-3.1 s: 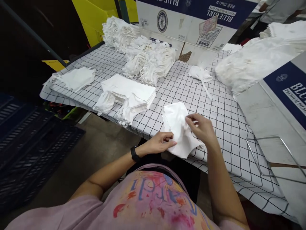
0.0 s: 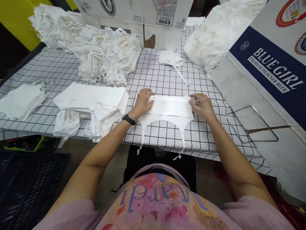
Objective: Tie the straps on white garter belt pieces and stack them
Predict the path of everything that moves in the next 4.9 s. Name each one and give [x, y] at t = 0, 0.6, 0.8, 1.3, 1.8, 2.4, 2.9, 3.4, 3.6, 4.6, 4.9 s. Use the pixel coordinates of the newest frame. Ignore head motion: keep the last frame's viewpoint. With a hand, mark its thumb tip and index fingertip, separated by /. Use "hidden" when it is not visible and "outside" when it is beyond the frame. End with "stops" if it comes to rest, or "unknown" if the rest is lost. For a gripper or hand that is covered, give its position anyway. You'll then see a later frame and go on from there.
left hand: [153, 101]/[155, 96] [171, 118]/[173, 116] [172, 117]/[173, 117] [176, 112]/[175, 113] [176, 112]/[175, 113] [177, 110]/[175, 113] [177, 113]/[176, 114] [176, 115]/[176, 116] stops
right hand: [190, 102]/[189, 97] [195, 109]/[197, 111] [192, 111]/[194, 110] [191, 114]/[191, 112] [182, 154]/[180, 157] [182, 149]/[182, 150] [185, 160]/[182, 162] [203, 178]/[199, 173] [210, 185]/[204, 179] [236, 196]/[228, 186] [205, 171]/[200, 165]

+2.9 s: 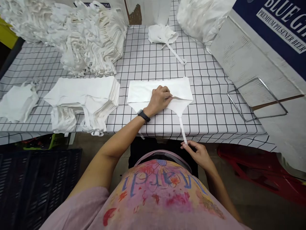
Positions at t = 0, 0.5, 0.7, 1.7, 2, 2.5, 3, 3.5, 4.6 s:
right hand: [183, 144]/[181, 146] [200, 159]/[197, 155] [207, 165]/[202, 159] [233, 173]/[225, 164] [203, 153]/[199, 147] [182, 138]/[179, 138] [200, 158]/[194, 156] [210, 166]/[207, 159] [197, 123]/[194, 121]

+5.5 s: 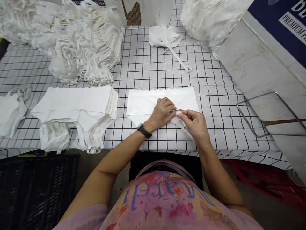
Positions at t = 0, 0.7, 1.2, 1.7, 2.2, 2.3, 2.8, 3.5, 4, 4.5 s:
white garter belt piece with two straps: [163, 104] [162, 104] [162, 104] [161, 103] [161, 103] [161, 103] [162, 105] [163, 113] stops
left hand: [176, 109]/[175, 112] [177, 110]/[174, 115] [177, 109]/[174, 114] [175, 109]/[174, 115] [176, 109]/[175, 116] [175, 109]/[175, 116] [172, 118]/[177, 114] [142, 158]/[142, 155] [148, 159]/[148, 161] [149, 157]/[149, 159]
right hand: [177, 113]/[178, 117] [176, 114]/[182, 120] [178, 114]/[181, 118] [179, 113]/[182, 117] [180, 117]/[181, 121] [182, 123]/[182, 124] [193, 144]/[193, 141] [162, 164]/[161, 161] [148, 164]/[149, 162] [150, 159]/[149, 154]

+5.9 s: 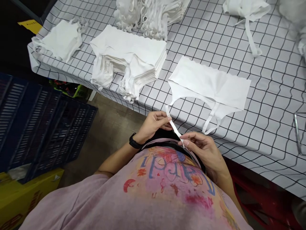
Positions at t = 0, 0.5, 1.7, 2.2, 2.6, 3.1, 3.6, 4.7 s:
white garter belt piece with two straps: [210, 87] [209, 86] [210, 88] [212, 88] [212, 88] [212, 88] [212, 89] [203, 90]
left hand: [175, 117]/[169, 120] [173, 96]/[172, 97] [191, 86]/[190, 88] [195, 86]/[191, 90] [195, 85]/[188, 92] [195, 86]/[188, 94] [194, 90]/[190, 95] [185, 68]/[191, 70]
right hand: [182, 139]/[179, 137] [182, 125]/[179, 123] [193, 86]/[193, 93] [195, 87]/[194, 94] [197, 88]/[196, 93] [198, 89]/[198, 94] [199, 90]/[198, 97] [241, 83]/[241, 83]

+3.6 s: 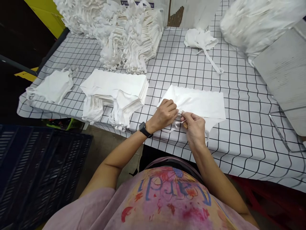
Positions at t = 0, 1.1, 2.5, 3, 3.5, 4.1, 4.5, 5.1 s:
white garter belt piece with two straps: [194, 106] [190, 105] [189, 105] [188, 103] [188, 103] [193, 102] [194, 101] [197, 98]
left hand: [178, 111]/[176, 115] [167, 92]/[172, 92] [165, 88]/[162, 91] [160, 94]/[161, 93] [163, 88]/[163, 89] [165, 90]/[169, 87] [165, 88]/[169, 85] [164, 80]/[169, 78]
right hand: [182, 111]/[182, 117] [217, 96]/[217, 95] [216, 97]/[219, 98] [224, 93]/[220, 91] [220, 93]/[218, 91] [228, 92]/[227, 90] [230, 91]/[230, 89] [234, 89]/[235, 84]

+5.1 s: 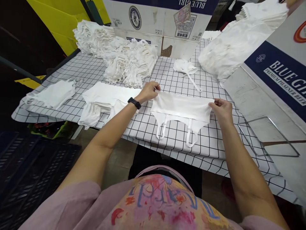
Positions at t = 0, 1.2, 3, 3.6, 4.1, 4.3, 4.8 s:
white garter belt piece with two straps: [182, 109] [202, 67] [129, 121] [108, 102] [116, 97] [117, 97] [114, 97]
left hand: [156, 94]/[159, 93] [151, 46]/[155, 40] [31, 99]/[2, 91] [75, 87]/[73, 79] [94, 85]/[95, 78] [96, 86]/[97, 79] [95, 88]/[96, 81]
right hand: [209, 104]/[210, 100] [269, 52]/[276, 43] [196, 111]/[203, 100] [124, 99]/[130, 100] [136, 91]/[137, 93] [138, 91]/[139, 93] [131, 98]/[129, 96]

